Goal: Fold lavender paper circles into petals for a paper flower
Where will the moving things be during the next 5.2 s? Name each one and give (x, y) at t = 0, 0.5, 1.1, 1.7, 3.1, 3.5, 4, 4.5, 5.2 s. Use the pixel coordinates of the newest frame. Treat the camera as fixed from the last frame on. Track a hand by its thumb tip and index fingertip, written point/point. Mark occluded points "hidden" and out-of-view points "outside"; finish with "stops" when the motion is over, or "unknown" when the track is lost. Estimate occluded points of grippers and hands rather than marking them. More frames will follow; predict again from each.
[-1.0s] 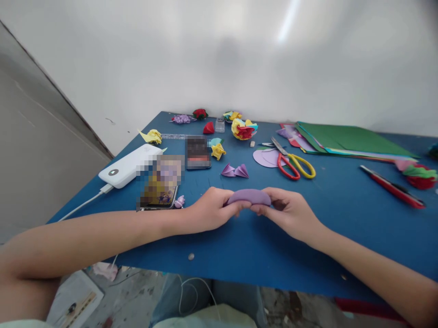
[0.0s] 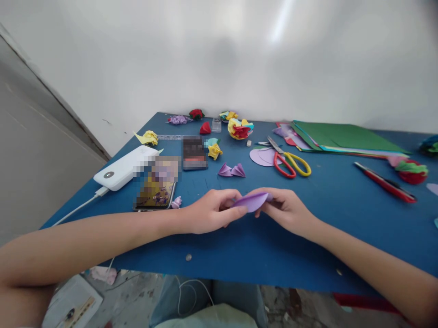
lavender paper circle: (250, 201) (248, 196) (246, 194) (243, 196) (244, 209) (244, 212) (246, 205) (249, 205) (250, 194)
left hand: (248, 209)/(248, 212) (239, 198)/(234, 208) (241, 192)/(237, 202) (234, 187)/(241, 192) (244, 201)/(243, 208) (247, 207)/(247, 210) (240, 201)/(241, 207) (246, 203)/(244, 188) (240, 196)/(240, 205)
right hand: (256, 201)/(246, 200) (263, 188)/(257, 170) (253, 198)/(250, 205) (260, 195)/(244, 187) (257, 199)/(249, 200) (255, 201)/(252, 206) (256, 197)/(253, 204) (252, 202)/(247, 203) (259, 191)/(252, 187)

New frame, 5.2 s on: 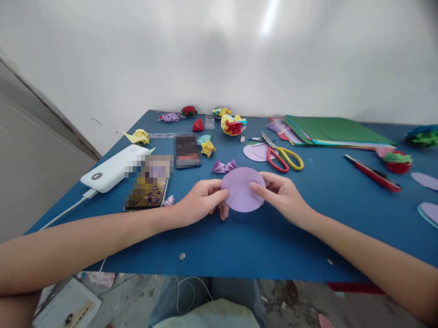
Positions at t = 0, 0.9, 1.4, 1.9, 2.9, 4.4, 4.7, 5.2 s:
lavender paper circle: (243, 190) (242, 190) (243, 189) (242, 186) (240, 207) (242, 211) (241, 205) (242, 199)
left hand: (233, 192)/(234, 201) (228, 192)/(224, 200) (227, 191)/(222, 201) (230, 189)/(226, 197) (238, 198)/(235, 206) (240, 207)/(241, 209) (237, 204)/(241, 204) (237, 207)/(243, 205)
right hand: (251, 186)/(245, 183) (252, 184)/(250, 196) (251, 181)/(249, 193) (247, 188)/(245, 190) (255, 201)/(235, 188) (253, 210)/(238, 193) (249, 207)/(238, 193) (243, 200)/(249, 207)

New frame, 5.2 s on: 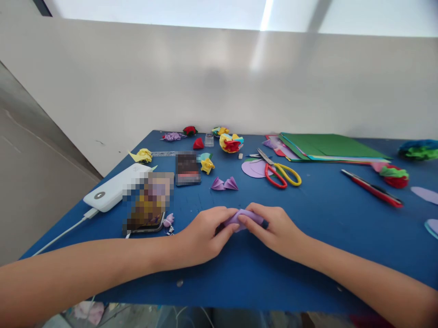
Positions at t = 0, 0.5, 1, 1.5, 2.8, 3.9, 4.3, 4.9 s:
lavender paper circle: (242, 218) (243, 221) (242, 226) (242, 242) (238, 220) (239, 218) (238, 232) (243, 234)
left hand: (237, 226)/(243, 224) (235, 224)/(242, 229) (235, 225)/(239, 234) (237, 234)/(234, 244) (235, 212)/(221, 228) (230, 210)/(230, 212) (234, 222)/(240, 229) (239, 227)/(246, 223)
right hand: (242, 219)/(250, 226) (245, 219)/(241, 215) (244, 221)/(243, 221) (242, 230)/(242, 235) (246, 217)/(266, 228) (258, 222)/(243, 215) (243, 240)/(241, 234) (259, 232)/(246, 226)

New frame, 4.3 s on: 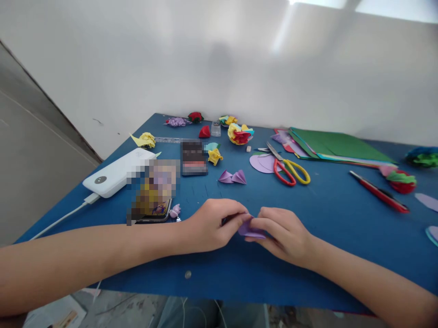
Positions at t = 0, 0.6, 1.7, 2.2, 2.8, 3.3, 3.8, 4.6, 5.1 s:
lavender paper circle: (249, 229) (255, 231) (244, 216) (243, 219) (245, 212) (246, 213) (247, 215) (243, 221) (247, 231)
left hand: (247, 218)/(252, 225) (253, 224)/(260, 220) (248, 209)/(246, 221) (242, 205)/(237, 226) (242, 205)/(243, 214) (244, 212)/(250, 215) (248, 223)/(253, 215) (244, 214)/(249, 217) (247, 224)/(251, 227)
right hand: (253, 236)/(252, 230) (271, 230)/(259, 223) (258, 216)/(255, 216) (253, 216)/(252, 217) (261, 216)/(258, 215) (257, 217)/(255, 219) (257, 219)/(255, 219) (257, 222)/(254, 220) (257, 226)/(257, 228)

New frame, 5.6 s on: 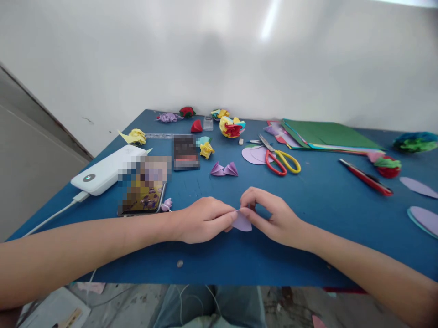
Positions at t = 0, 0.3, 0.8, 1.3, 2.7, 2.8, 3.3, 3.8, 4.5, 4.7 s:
lavender paper circle: (242, 221) (243, 219) (243, 214) (243, 218) (235, 209) (235, 209) (234, 210) (245, 198) (247, 202) (244, 203)
left hand: (237, 215)/(227, 232) (237, 216)/(231, 232) (236, 208)/(230, 229) (237, 210)/(224, 223) (240, 219)/(241, 224) (238, 217)/(234, 226) (235, 217)/(234, 228) (232, 201)/(239, 189) (237, 210)/(246, 188) (237, 211)/(236, 205)
right hand: (245, 212)/(246, 214) (243, 207)/(241, 212) (245, 201)/(244, 203) (243, 204)/(248, 213) (244, 212)/(241, 224) (244, 213)/(248, 227) (245, 220)/(257, 233) (247, 213)/(263, 232) (246, 220)/(263, 237) (246, 220)/(263, 236)

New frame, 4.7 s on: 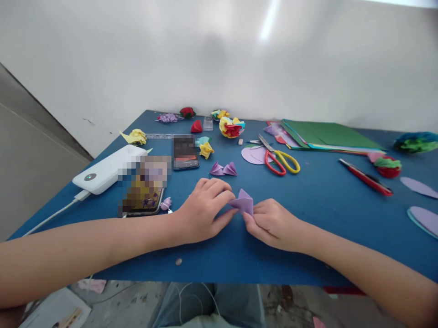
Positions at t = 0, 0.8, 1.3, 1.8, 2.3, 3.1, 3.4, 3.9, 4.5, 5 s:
lavender paper circle: (243, 202) (235, 211) (235, 208) (239, 214) (239, 211) (238, 216) (238, 217) (240, 227) (241, 220) (238, 213)
left hand: (236, 210)/(234, 204) (231, 205)/(234, 208) (231, 207)/(236, 210) (230, 206)/(238, 208) (233, 207)/(236, 209) (235, 215)/(229, 228) (237, 218)/(226, 228) (236, 225)/(227, 236) (238, 220)/(236, 231) (239, 216)/(236, 227)
right hand: (244, 219)/(261, 235) (252, 213)/(240, 211) (248, 211)/(242, 210) (252, 209)/(243, 208) (250, 205)/(244, 198) (242, 217)/(241, 214) (242, 215)/(245, 219) (241, 220)/(251, 229) (242, 215)/(248, 225) (242, 214)/(246, 221)

